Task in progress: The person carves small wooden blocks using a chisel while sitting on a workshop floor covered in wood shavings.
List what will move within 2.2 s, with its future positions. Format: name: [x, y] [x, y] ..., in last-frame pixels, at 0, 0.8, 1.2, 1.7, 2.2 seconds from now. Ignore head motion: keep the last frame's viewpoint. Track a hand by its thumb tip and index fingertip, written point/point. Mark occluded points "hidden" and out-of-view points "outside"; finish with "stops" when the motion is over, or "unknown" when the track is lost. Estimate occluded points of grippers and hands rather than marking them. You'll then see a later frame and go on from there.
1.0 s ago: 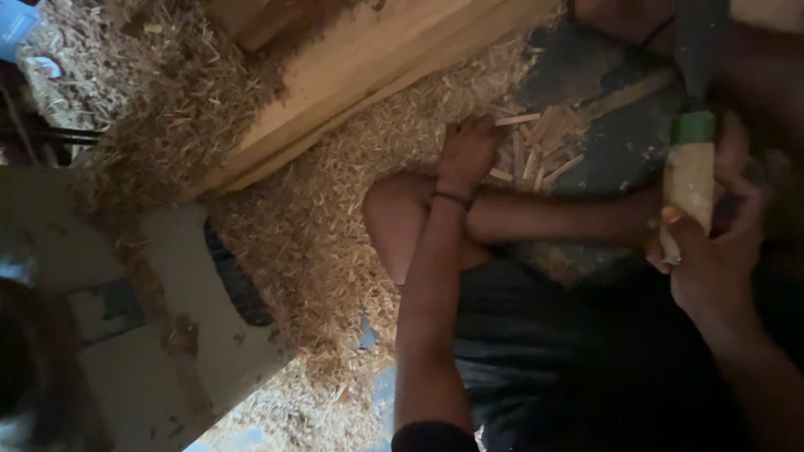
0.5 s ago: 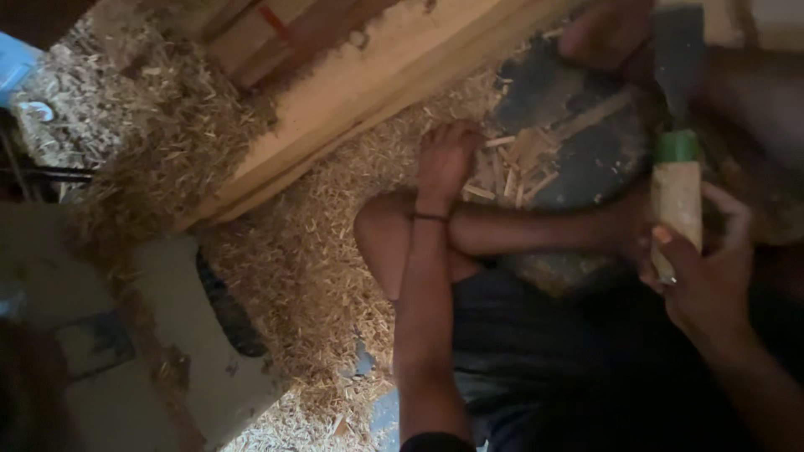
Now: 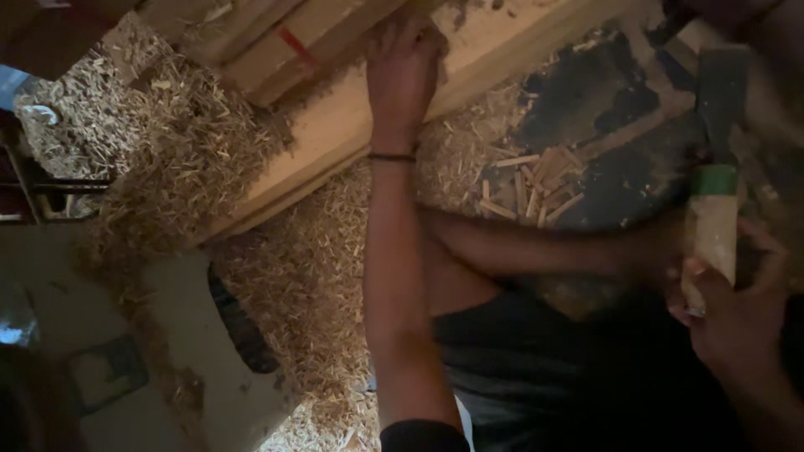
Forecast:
wide chisel with wooden handle and green collar: [715, 180] [678, 63] [615, 82] [601, 108] [592, 107]
small wooden block: hidden [444, 50] [447, 36] [450, 46] [456, 32]
left hand: [432, 53]/[437, 48] [442, 63]/[436, 40] [436, 67]/[451, 35] [437, 59]/[450, 13] [455, 44]/[436, 30]
right hand: [684, 261]/[724, 234] [641, 168]/[700, 122] [598, 165]/[640, 130] [589, 182]/[633, 145] [588, 177]/[627, 143]

